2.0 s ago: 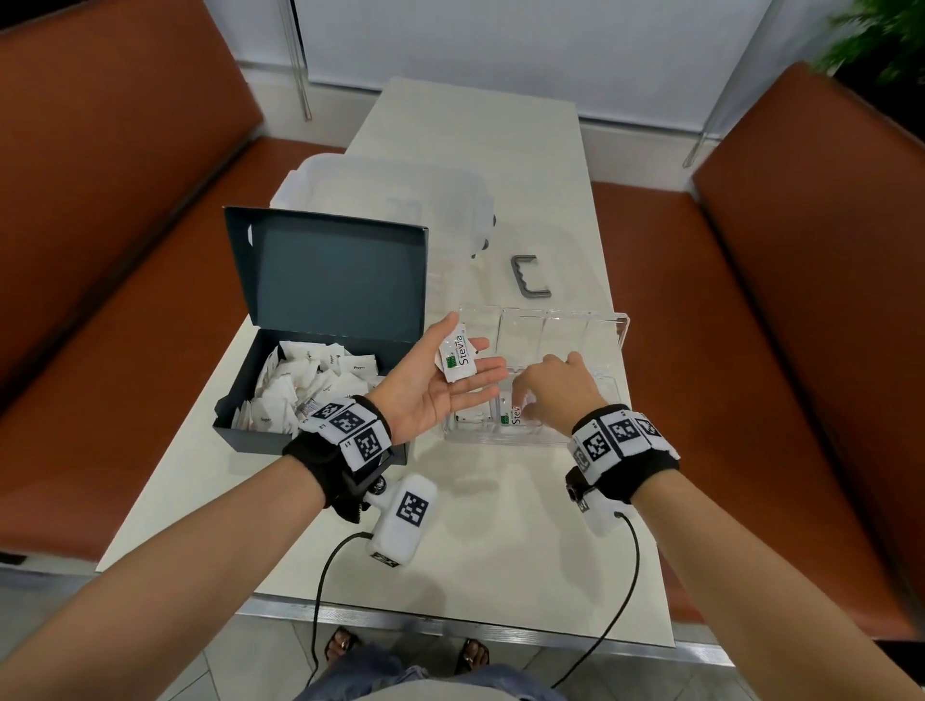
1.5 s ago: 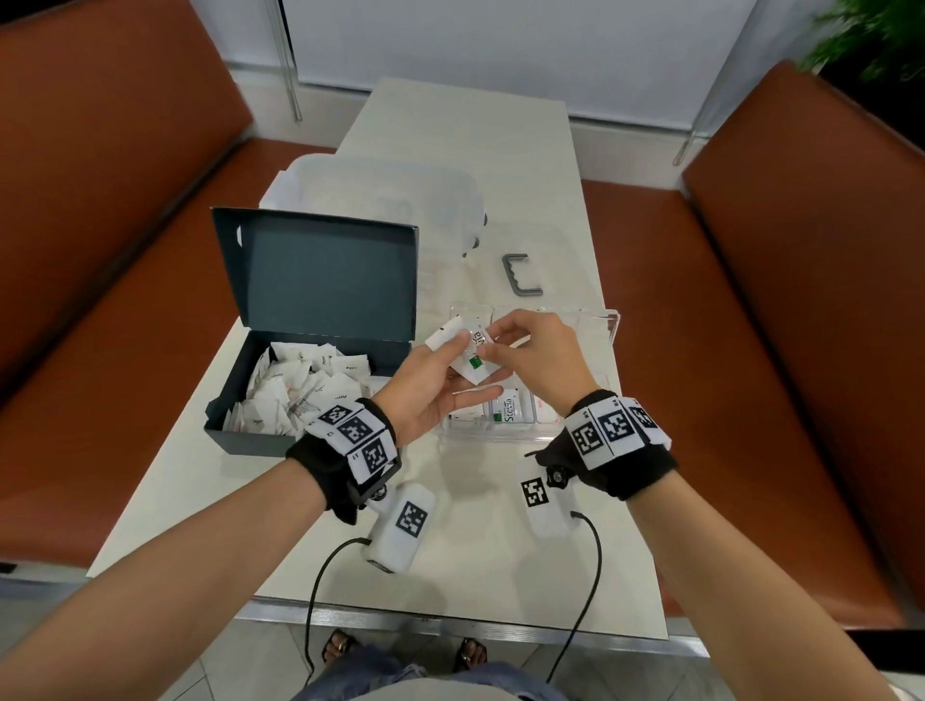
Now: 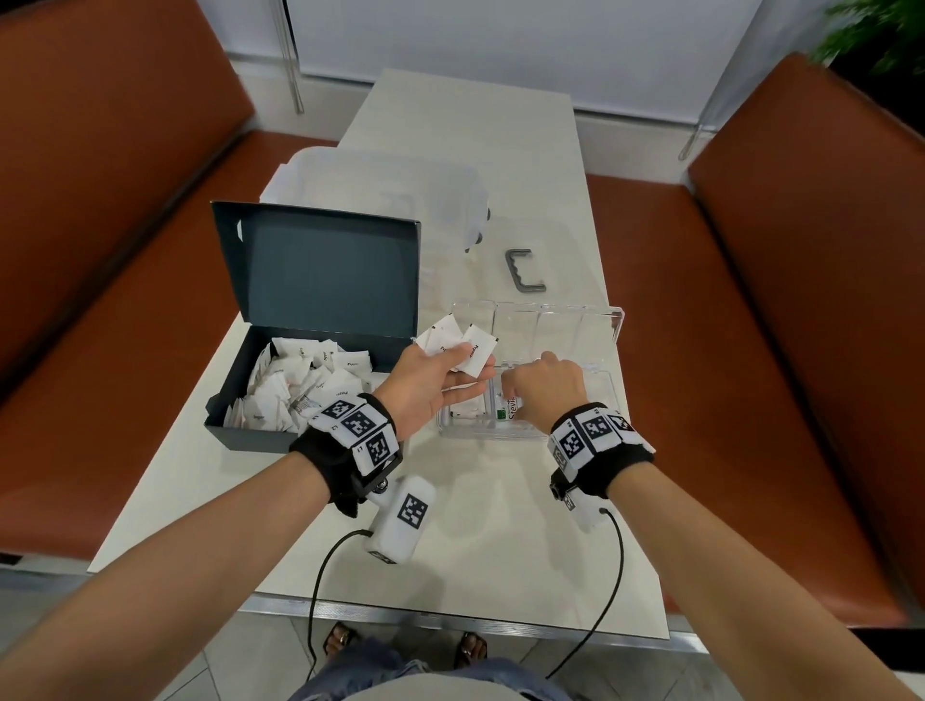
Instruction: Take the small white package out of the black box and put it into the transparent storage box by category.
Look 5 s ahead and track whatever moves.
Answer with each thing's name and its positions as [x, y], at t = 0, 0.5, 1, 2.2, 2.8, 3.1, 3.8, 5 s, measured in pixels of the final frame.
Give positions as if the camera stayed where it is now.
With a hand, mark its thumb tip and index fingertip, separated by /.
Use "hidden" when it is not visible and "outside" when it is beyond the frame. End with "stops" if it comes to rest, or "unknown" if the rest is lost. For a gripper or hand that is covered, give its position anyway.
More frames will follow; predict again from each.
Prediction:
few white packets with black print: [457, 344] [475, 349] [488, 351] [491, 365] [502, 340] [496, 337] [487, 332] [483, 369]
left hand: [470, 346]/[477, 344] [461, 322]/[488, 346] [485, 341]/[501, 349] [495, 372]/[508, 375] [487, 356]/[501, 347] [498, 355]/[499, 340] [482, 338]/[497, 344] [467, 353]/[478, 340]
right hand: [518, 398]/[508, 387] [509, 393]/[509, 382] [499, 344]/[509, 337] [479, 384]/[504, 352] [491, 338]/[521, 338] [486, 336]/[511, 345] [499, 330]/[503, 327] [494, 353]/[487, 351]

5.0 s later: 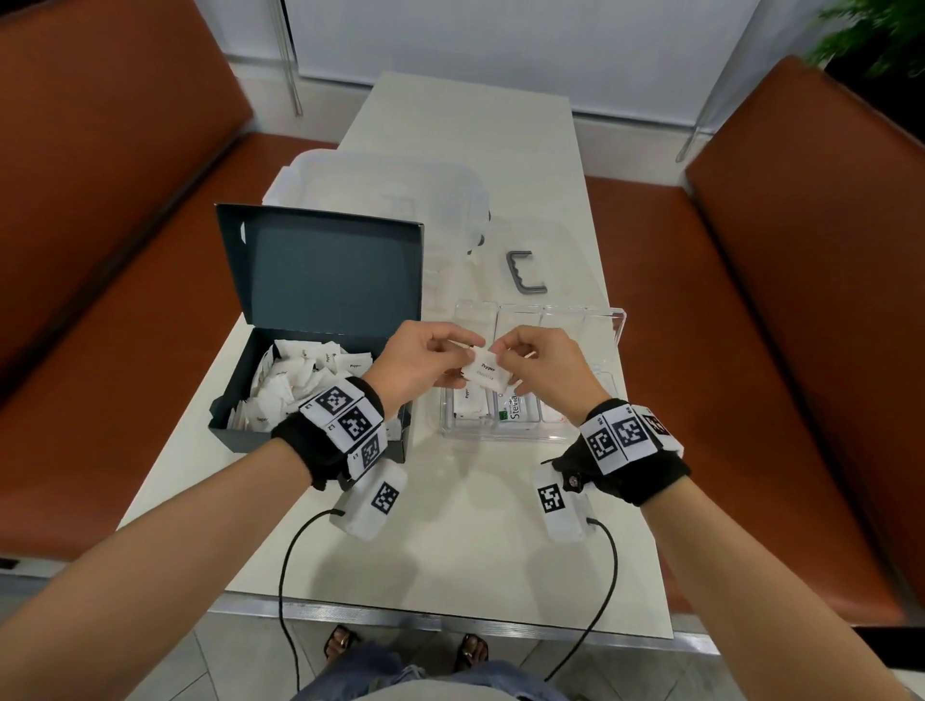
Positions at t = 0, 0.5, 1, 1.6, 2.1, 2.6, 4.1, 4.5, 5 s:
few white packets with black print: [487, 370] [489, 350] [491, 354] [480, 345] [468, 397] [463, 398] [471, 395] stops
left hand: [471, 355]/[481, 342] [472, 356]/[473, 340] [481, 363]/[481, 344] [469, 360]/[469, 340] [444, 366]/[424, 334] [444, 365]/[432, 340] [283, 416]/[300, 380] [276, 406]/[321, 373] [280, 408]/[307, 405]
right hand: [498, 355]/[491, 352] [501, 347]/[498, 331] [505, 330]/[500, 322] [489, 351]/[504, 338] [474, 380]/[470, 382] [473, 386]/[470, 389] [343, 417]/[347, 383] [328, 433]/[338, 384] [337, 405]/[339, 390]

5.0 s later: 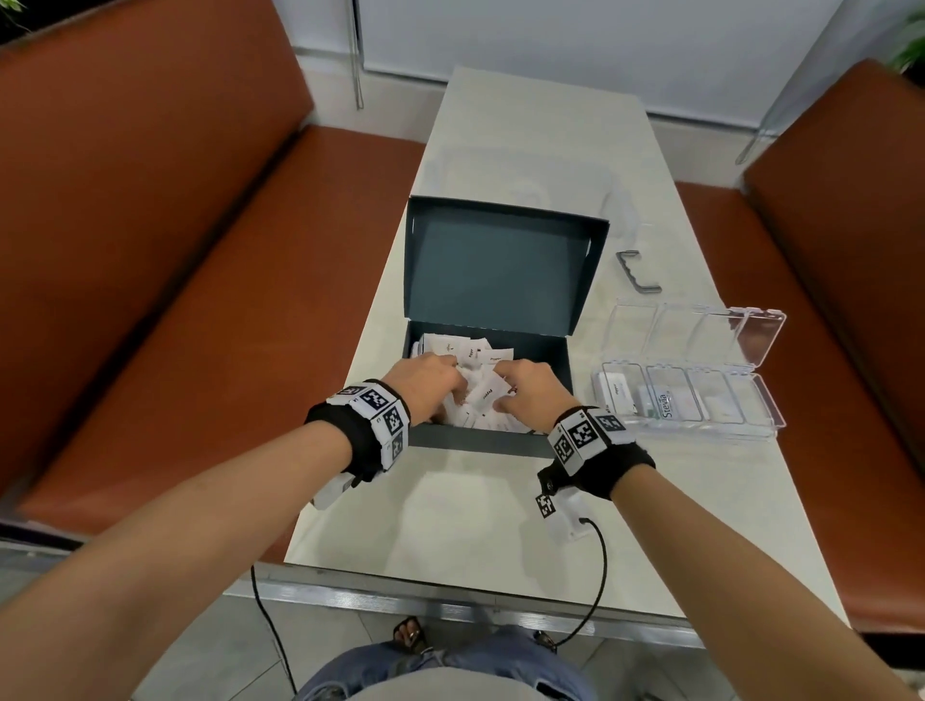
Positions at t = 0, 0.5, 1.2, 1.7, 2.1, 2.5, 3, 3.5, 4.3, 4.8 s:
handful of white packets: hidden hidden [497, 312] [567, 312] [652, 342] [686, 335] [695, 355] stops
small white packet: hidden hidden hidden hidden hidden [745, 330] [775, 388] [746, 404] [772, 409] [772, 409]
left hand: [438, 403]/[460, 400] [416, 389]/[433, 387] [511, 296]/[505, 294] [587, 311]/[595, 294] [694, 351]/[670, 328] [737, 348]/[711, 330] [739, 364]/[716, 347] [738, 370]/[715, 352] [698, 316]/[705, 342] [700, 343]/[715, 343]
right hand: [493, 401]/[490, 386] [510, 376]/[503, 365] [527, 308]/[515, 305] [588, 310]/[603, 293] [676, 334]/[674, 329] [737, 351]/[734, 341] [780, 385]/[780, 369] [755, 401]/[739, 395] [766, 342]/[753, 345] [697, 364]/[706, 347]

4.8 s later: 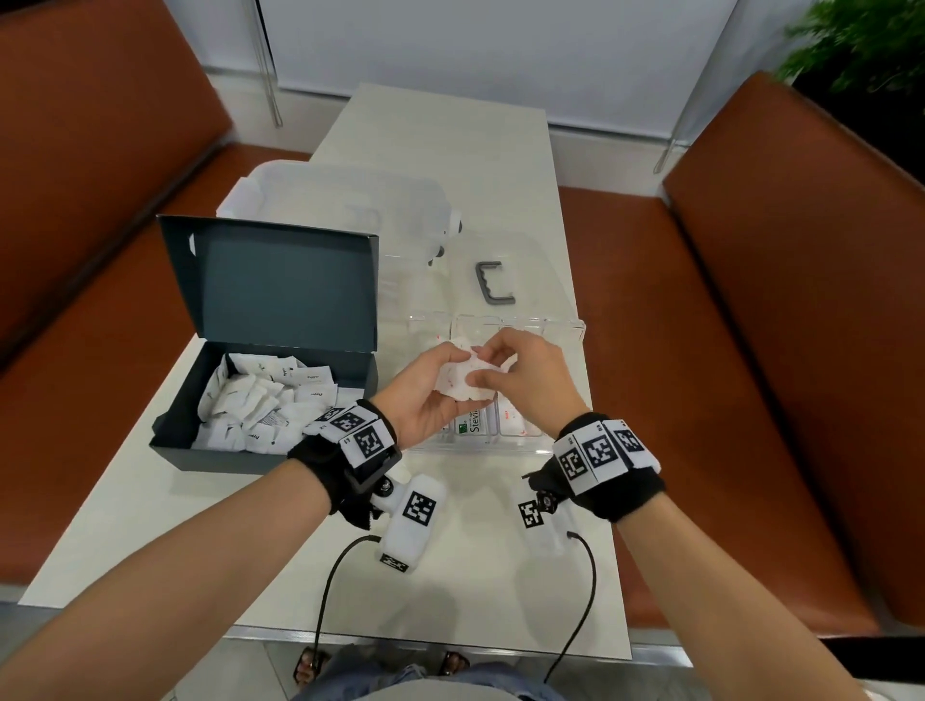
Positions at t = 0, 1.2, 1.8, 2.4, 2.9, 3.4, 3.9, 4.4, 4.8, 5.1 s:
handful of white packets: [464, 374] [446, 370] [447, 373] [447, 374] [456, 370] [448, 362] [448, 363] [443, 364] [448, 358] [440, 354]
white packet with orange print: hidden hidden hidden hidden [486, 371] [506, 362] [485, 379] [483, 369] [504, 348] [474, 354]
left hand: [468, 356]/[489, 355] [459, 384]/[466, 363] [459, 386]/[468, 366] [461, 382]/[467, 367] [470, 379]/[481, 365] [472, 377]/[476, 358] [471, 373]/[473, 365] [471, 374]/[478, 364] [476, 360]/[476, 351] [463, 356]/[457, 346]
right hand: [467, 377]/[478, 359] [521, 402]/[518, 408] [513, 422]/[506, 408] [511, 413]/[509, 399] [487, 367]/[493, 349] [525, 357]/[520, 350] [503, 372]/[486, 368] [502, 364]/[492, 366] [521, 354]/[517, 354] [491, 355]/[499, 352]

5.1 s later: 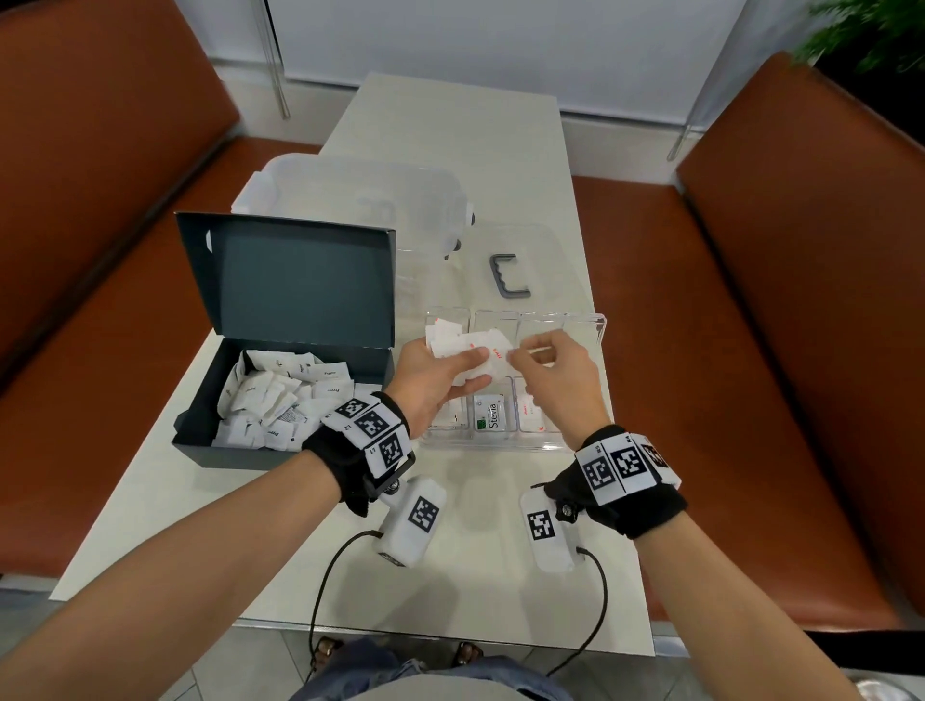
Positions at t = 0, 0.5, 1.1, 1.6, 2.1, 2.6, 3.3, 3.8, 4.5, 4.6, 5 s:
handful of white packets: [460, 350] [449, 352] [449, 348] [453, 344] [461, 357] [456, 365] [476, 366] [473, 362] [456, 361] [462, 364] [461, 367]
white packet with orange print: [494, 350] [491, 355] [488, 349] [505, 351] [537, 404] [531, 412] stops
left hand: [484, 352]/[476, 341] [477, 349]/[484, 348] [481, 350]/[482, 344] [490, 348]/[484, 344] [493, 356]/[493, 359] [488, 363]/[488, 364] [472, 347]/[504, 349] [482, 372]/[487, 360] [477, 366]/[482, 357] [479, 364]/[486, 356] [464, 345]/[482, 358]
right hand: [512, 351]/[520, 348] [501, 357]/[508, 358] [505, 349]/[506, 351] [520, 356]/[528, 349] [539, 398]/[547, 379] [533, 397]/[532, 391] [478, 372]/[494, 356] [518, 359]/[511, 355] [514, 358]/[512, 358] [505, 364]/[508, 362] [499, 365]/[501, 369]

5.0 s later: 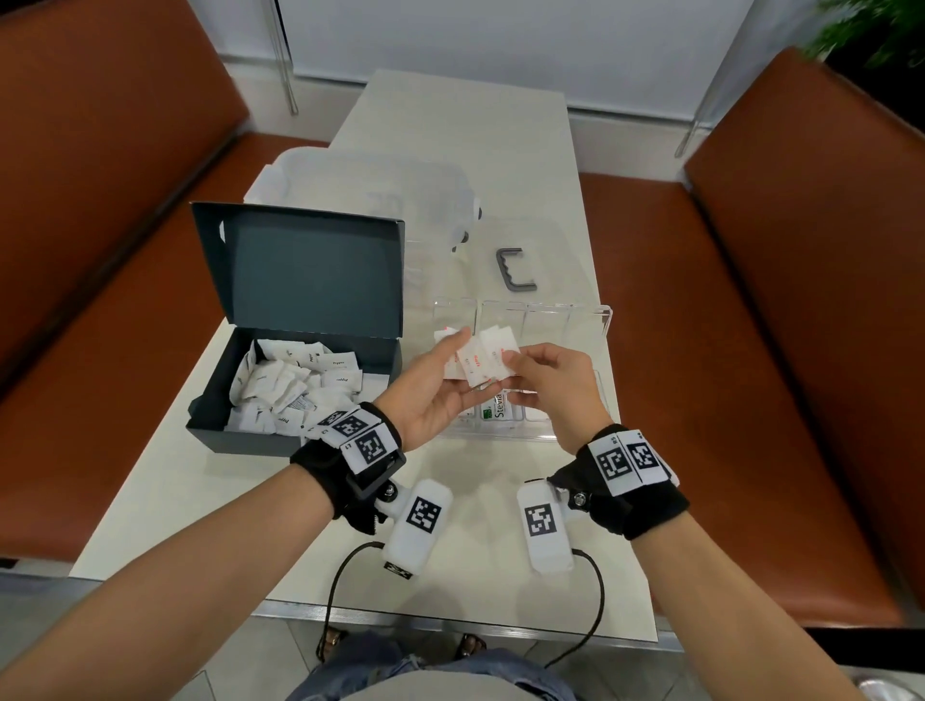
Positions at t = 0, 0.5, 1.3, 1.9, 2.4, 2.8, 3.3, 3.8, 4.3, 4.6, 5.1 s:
handful of white packets: [468, 356] [465, 356] [475, 361] [467, 349] [485, 366] [487, 367] [485, 362] [476, 361] [471, 365] [465, 366] [476, 371]
white packet with orange print: [499, 350] [505, 351] [513, 367] [507, 351] [524, 352] [526, 355] [523, 354] [545, 398] stops
left hand: [471, 334]/[489, 347] [489, 361]/[491, 352] [496, 357]/[506, 362] [495, 350]/[496, 347] [504, 332]/[518, 356] [512, 342]/[525, 355] [514, 345]/[520, 351] [503, 348]/[504, 352] [499, 350]/[501, 355] [493, 352]/[495, 357] [484, 323]/[503, 354]
right hand: [506, 354]/[507, 358] [512, 352]/[513, 356] [503, 386]/[506, 343] [527, 359]/[528, 348] [547, 345]/[539, 337] [544, 347]/[534, 339] [538, 340]/[527, 338] [549, 382]/[557, 386] [540, 382]/[545, 377] [534, 386]/[534, 371] [526, 412]/[530, 392]

